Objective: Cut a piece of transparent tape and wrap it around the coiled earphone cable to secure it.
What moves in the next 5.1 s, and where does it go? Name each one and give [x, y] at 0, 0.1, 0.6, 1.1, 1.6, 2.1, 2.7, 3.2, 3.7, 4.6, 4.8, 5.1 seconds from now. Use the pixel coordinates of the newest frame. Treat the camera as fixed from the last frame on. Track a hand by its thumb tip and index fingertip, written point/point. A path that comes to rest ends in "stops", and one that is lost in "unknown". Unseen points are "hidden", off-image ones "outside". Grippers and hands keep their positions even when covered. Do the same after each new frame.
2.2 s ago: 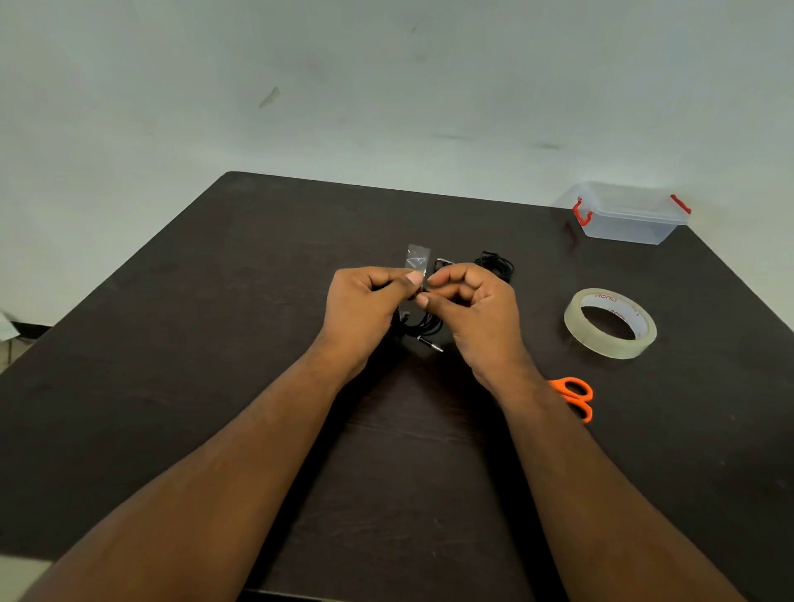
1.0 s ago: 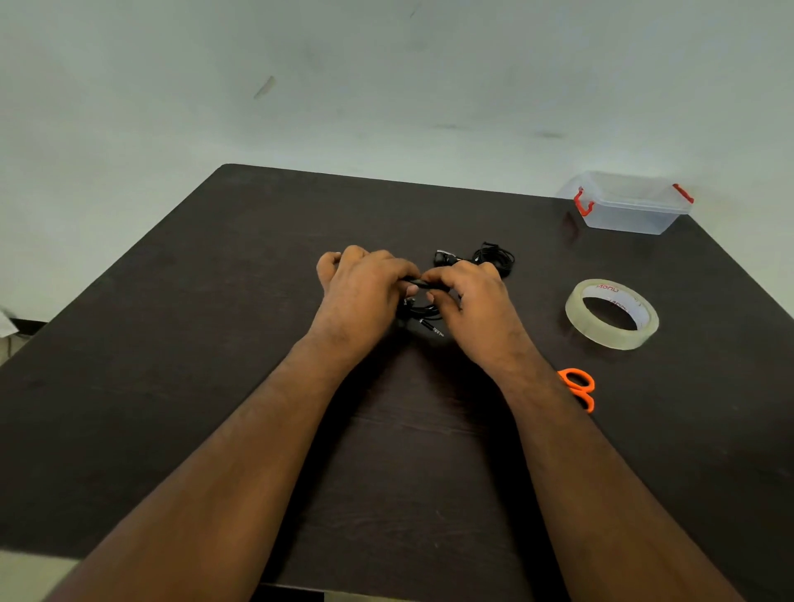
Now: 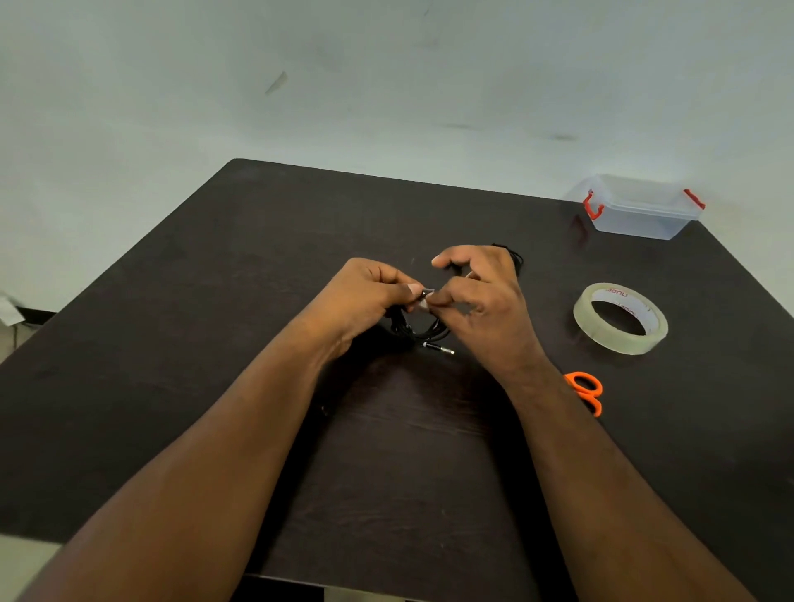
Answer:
coiled black earphone cable: [418, 321] [418, 322] [423, 321] [421, 321] [417, 327] [438, 325] [426, 305] [437, 306] [419, 312] [432, 319] [431, 323] [430, 331]
small piece of transparent tape: [424, 297] [423, 301] [423, 298] [424, 295] [432, 292] [440, 288] [434, 272] [436, 280] [429, 286] hidden hidden hidden
left hand: [418, 291]/[424, 296] [418, 288]/[425, 294] [412, 288]/[430, 299] [417, 284]/[428, 244] [421, 297]/[433, 252] [440, 303]/[447, 265] [423, 273]/[431, 261] [431, 279]/[441, 289] [418, 277]/[422, 253] [435, 282]/[440, 280] [432, 284]/[436, 287] [428, 296]/[432, 299]
right hand: [424, 295]/[439, 300] [425, 296]/[438, 302] [432, 292]/[438, 291] [427, 298]/[436, 297] [425, 293]/[417, 283] [438, 285]/[452, 275] [431, 286]/[442, 267] [446, 281]/[447, 265] [432, 301]/[442, 270] [440, 288]/[457, 274] [440, 288]/[450, 267] [434, 297]/[430, 290]

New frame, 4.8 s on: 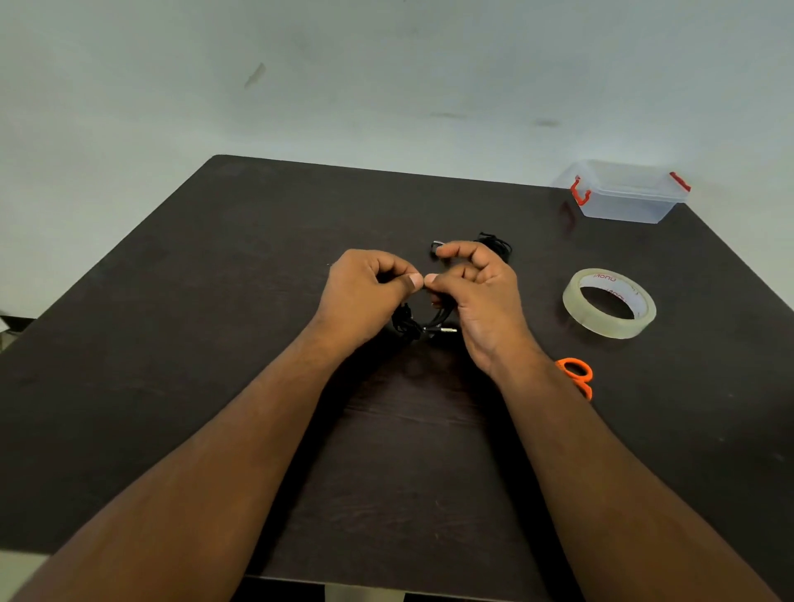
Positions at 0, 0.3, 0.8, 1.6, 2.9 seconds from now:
coiled black earphone cable: [421, 315] [421, 323] [345, 315] stops
roll of transparent tape: [609, 302] [609, 302] [609, 302] [596, 292] [593, 297]
left hand: [419, 276]/[423, 279] [416, 289]/[421, 291] [516, 297]/[509, 277] [570, 324]/[561, 324] [474, 291]/[473, 282]
right hand: [427, 280]/[436, 258] [422, 289]/[418, 282] [616, 278]/[610, 269] [577, 316]/[571, 291] [596, 324]/[593, 314]

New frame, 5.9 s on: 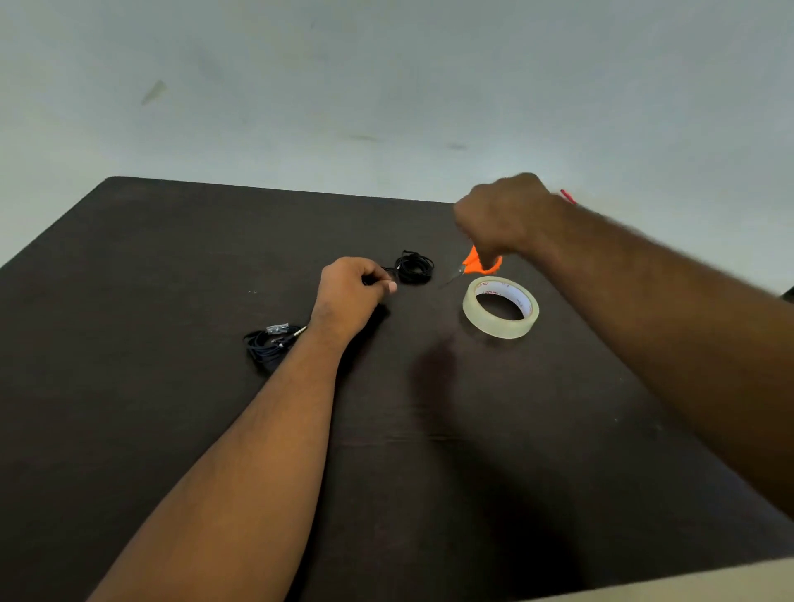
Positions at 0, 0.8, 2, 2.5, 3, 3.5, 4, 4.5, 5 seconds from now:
coiled black earphone cable: [413, 268] [413, 268] [413, 268] [413, 268] [413, 268] [405, 255] [308, 246] [321, 257] [336, 260]
orange-handled scissors: [471, 264] [453, 380] [459, 371] stops
small piece of transparent tape: hidden [404, 275] hidden [422, 296] [476, 250] [454, 254] [345, 241] [331, 259] [338, 272]
left hand: [391, 283]/[392, 287] [400, 280]/[404, 275] [420, 291]/[429, 286] [418, 299]/[418, 284] [410, 269]/[415, 252] [399, 262]/[401, 266] [285, 231]/[300, 239] [298, 241]/[305, 245] [314, 255]/[321, 251]
right hand: [499, 259]/[497, 244] [476, 378]/[491, 380] [421, 302]/[410, 263] [423, 297]/[430, 292] [480, 252]/[498, 243] [458, 257]/[471, 252] [352, 247]/[348, 249] [334, 264]/[328, 263] [336, 278]/[333, 276]

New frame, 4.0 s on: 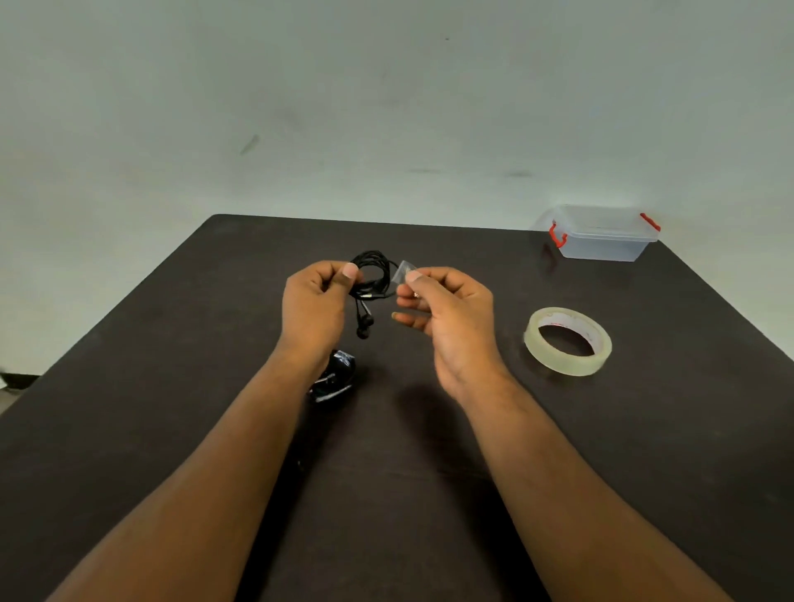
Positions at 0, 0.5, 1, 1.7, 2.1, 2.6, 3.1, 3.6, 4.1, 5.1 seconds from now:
coiled black earphone cable: [370, 277] [382, 287] [395, 290] [409, 285] [412, 284] [403, 306] [400, 332] [399, 321] [410, 330] [420, 328]
small piece of transparent tape: [403, 273] [390, 289] [397, 301] [398, 272] hidden hidden hidden [401, 286] [414, 298] hidden
left hand: [350, 263]/[363, 270] [360, 272]/[367, 276] [375, 285]/[381, 282] [396, 292]/[381, 257] [392, 293]/[393, 270] [390, 298]/[396, 286] [401, 312]/[408, 303] [389, 296]/[396, 286] [403, 307]/[409, 302] [393, 312]/[408, 297]
right hand: [410, 278]/[406, 281] [393, 294]/[387, 293] [395, 307]/[391, 305] [404, 285]/[400, 284] [401, 285]/[395, 285] [399, 299]/[404, 299] [414, 277]/[420, 293] [400, 307]/[405, 271] [412, 302]/[412, 298] [425, 301]/[453, 297]

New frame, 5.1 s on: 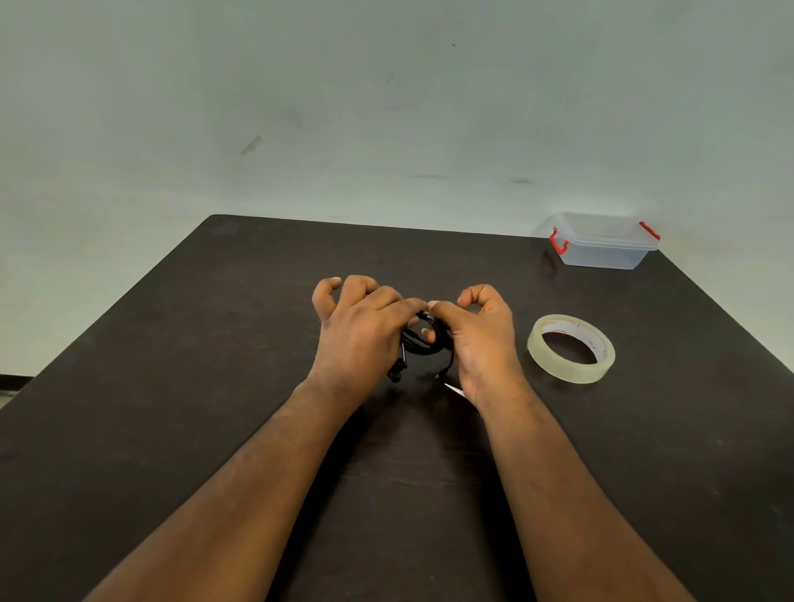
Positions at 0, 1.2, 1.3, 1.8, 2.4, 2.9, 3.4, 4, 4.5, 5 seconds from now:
coiled black earphone cable: [424, 334] [415, 327] [416, 327] [399, 331] [395, 339] [406, 350] [416, 338] [405, 318] [406, 321] [411, 335]
small piece of transparent tape: hidden [414, 310] [414, 308] [407, 311] hidden hidden [420, 313] [403, 295] hidden hidden
left hand: [398, 317]/[414, 302] [406, 312]/[418, 330] [407, 313]/[420, 329] [397, 300]/[403, 314] [390, 305]/[399, 323] [416, 332]/[420, 321] [408, 317]/[423, 284] [391, 299]/[388, 288] [403, 303]/[398, 273] [409, 313]/[411, 330]
right hand: [430, 307]/[459, 303] [424, 320]/[416, 286] [425, 317]/[416, 288] [411, 313]/[407, 307] [404, 315]/[400, 311] [410, 323]/[415, 303] [423, 314]/[420, 302] [418, 288]/[432, 287] [414, 307]/[412, 292] [422, 305]/[415, 295]

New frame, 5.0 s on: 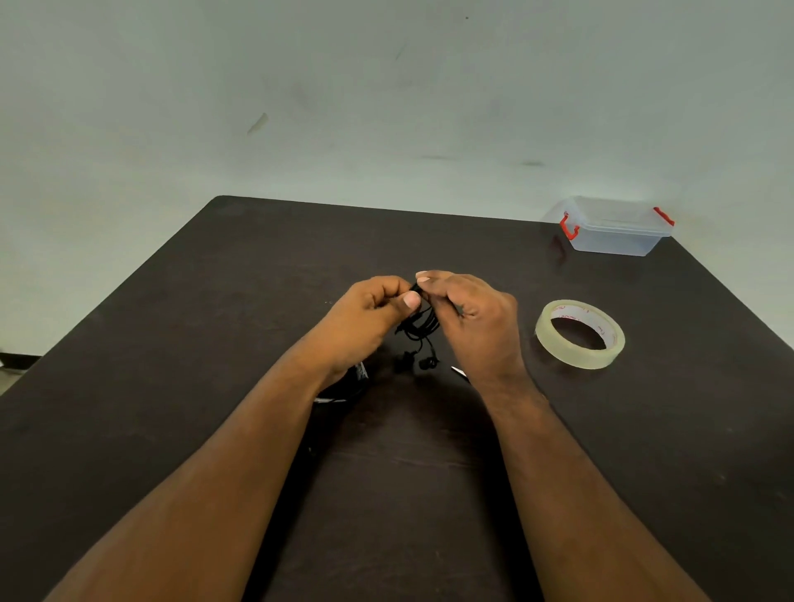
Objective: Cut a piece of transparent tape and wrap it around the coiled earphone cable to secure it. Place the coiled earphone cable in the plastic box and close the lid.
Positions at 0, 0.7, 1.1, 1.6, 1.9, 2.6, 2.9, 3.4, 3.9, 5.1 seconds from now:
coiled black earphone cable: [419, 317] [404, 324] [414, 332] [420, 339] [422, 336] [424, 324] [436, 333] stops
clear plastic box with red latches: [617, 226] [617, 226] [617, 226] [617, 226] [617, 226] [617, 226] [617, 226] [617, 226] [613, 225] [433, 435]
left hand: [417, 294]/[419, 312] [409, 289]/[411, 306] [373, 286]/[377, 289] [385, 308]/[387, 291] [381, 297]/[388, 284] [390, 298]/[394, 284] [467, 280]/[466, 258] [547, 291]/[536, 248] [542, 288]/[535, 245] [342, 424]/[344, 387]
right hand: [430, 287]/[424, 276] [421, 291]/[420, 285] [428, 309]/[422, 299] [440, 311]/[432, 292] [429, 311]/[425, 288] [431, 330]/[424, 312] [491, 313]/[487, 307] [602, 251]/[593, 215] [599, 241]/[596, 202] [453, 485]/[467, 397]

